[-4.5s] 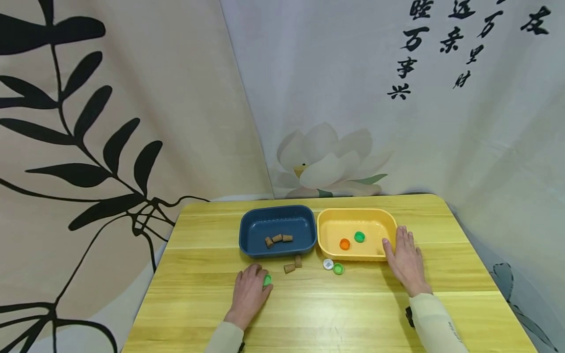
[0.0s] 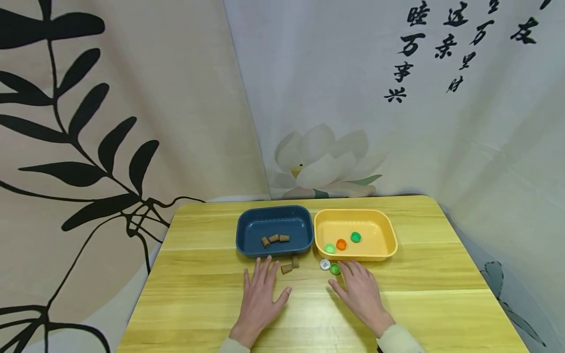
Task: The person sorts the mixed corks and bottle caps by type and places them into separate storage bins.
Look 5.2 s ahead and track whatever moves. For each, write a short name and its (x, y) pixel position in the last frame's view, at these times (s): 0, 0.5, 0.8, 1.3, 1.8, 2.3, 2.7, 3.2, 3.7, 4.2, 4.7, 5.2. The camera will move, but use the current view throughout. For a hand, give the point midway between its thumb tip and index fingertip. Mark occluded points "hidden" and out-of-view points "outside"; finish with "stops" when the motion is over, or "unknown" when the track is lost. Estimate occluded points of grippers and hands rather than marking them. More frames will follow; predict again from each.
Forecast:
green bottle cap: (335, 269) (334, 270) (333, 275) (339, 276) (351, 265) (364, 247) (366, 242) (363, 241) (342, 252) stops
left hand: (279, 275) (277, 279) (280, 281) (296, 273) (318, 263) (321, 257) (321, 258) unknown
right hand: (329, 271) (328, 272) (329, 275) (335, 276) (348, 266) (360, 249) (361, 243) (358, 241) (355, 242) (332, 266) (314, 277) (310, 275)

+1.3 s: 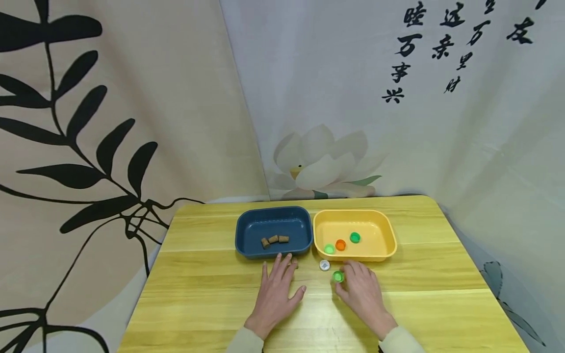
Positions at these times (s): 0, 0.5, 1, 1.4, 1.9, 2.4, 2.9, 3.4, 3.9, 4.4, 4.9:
green bottle cap: (338, 277) (350, 266) (363, 247) (365, 242) (362, 242) (341, 252) stops
white bottle cap: (324, 265) (324, 265) (324, 265) (324, 265) (324, 265) (324, 265) (324, 265) (324, 265) (325, 269) (327, 273) (328, 277)
left hand: (295, 274) (317, 263) (320, 258) (320, 258) unknown
right hand: (334, 276) (347, 266) (359, 249) (360, 243) (357, 241) (354, 243) (331, 266) (313, 278) (309, 276) (312, 284) (321, 276)

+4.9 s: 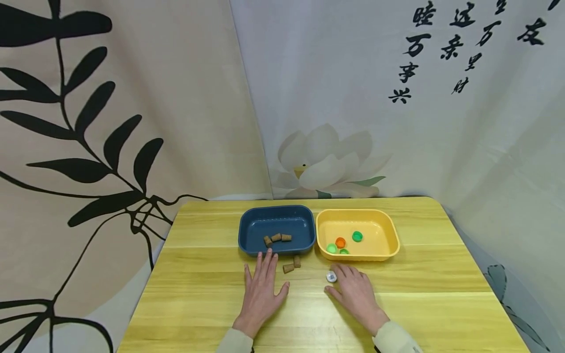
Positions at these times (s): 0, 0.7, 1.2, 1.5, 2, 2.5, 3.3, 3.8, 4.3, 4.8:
white bottle cap: (331, 277) (332, 278) (338, 277) (346, 271) (356, 246) (350, 225) (345, 232) stops
left hand: (277, 268) (288, 269) (318, 261) (324, 259) unknown
right hand: (323, 276) (326, 277) (332, 275) (340, 271) (350, 246) (345, 225) (339, 231) (338, 231) (323, 239) (309, 243)

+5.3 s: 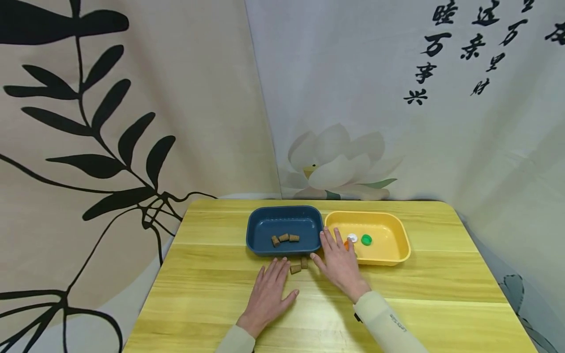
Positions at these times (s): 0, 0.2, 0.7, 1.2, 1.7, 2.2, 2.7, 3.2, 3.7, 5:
brown cork: (296, 269) (296, 269) (296, 269) (297, 274) (293, 276) (286, 260) (279, 233) (283, 228) hidden (281, 222)
left hand: (289, 275) (291, 276) (293, 272) (288, 275) (286, 277) (279, 262) (272, 234) (276, 229) (279, 227) (295, 262)

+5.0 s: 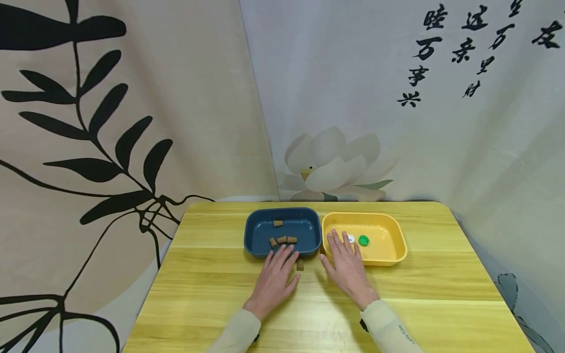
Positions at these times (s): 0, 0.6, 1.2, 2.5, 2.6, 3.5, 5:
brown cork: (300, 265) hidden hidden hidden hidden hidden (276, 237)
left hand: (293, 263) (302, 276) (301, 278) (289, 276) (287, 276) (278, 280) (272, 238)
right hand: (319, 245) (318, 246) (313, 248) (307, 251) stops

